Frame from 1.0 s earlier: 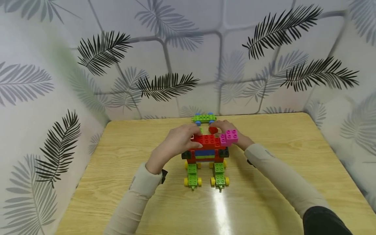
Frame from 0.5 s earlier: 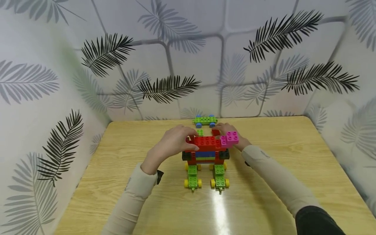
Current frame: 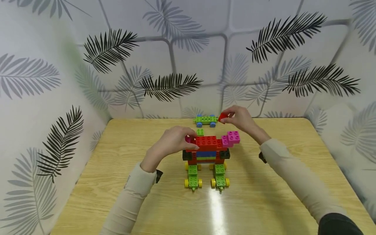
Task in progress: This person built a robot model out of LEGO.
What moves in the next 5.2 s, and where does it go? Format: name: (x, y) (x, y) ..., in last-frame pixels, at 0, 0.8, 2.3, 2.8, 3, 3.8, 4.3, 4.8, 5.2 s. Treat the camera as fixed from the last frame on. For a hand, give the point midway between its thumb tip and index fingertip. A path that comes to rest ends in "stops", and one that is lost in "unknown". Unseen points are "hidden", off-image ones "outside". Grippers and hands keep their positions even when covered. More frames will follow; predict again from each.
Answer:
small red LEGO brick: (223, 118) (206, 137) (198, 145) stops
small lime green LEGO brick: (200, 132) (200, 132) (200, 132) (200, 132) (200, 132) (204, 131) (209, 117) (203, 135) (202, 136)
right hand: (219, 119) (204, 137) (207, 124) (205, 127) (202, 129) (201, 132) (206, 119) (201, 135) (199, 138)

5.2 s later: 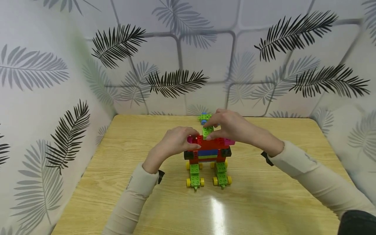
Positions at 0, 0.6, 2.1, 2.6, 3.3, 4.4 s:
green LEGO car base with blue wheels: (209, 118) (209, 118) (209, 118) (208, 118) (215, 115) (212, 128)
left hand: (200, 141) (199, 141) (198, 142) (198, 142) (199, 140) (189, 135)
right hand: (205, 134) (205, 135) (210, 116) (207, 118) (214, 116) (207, 127)

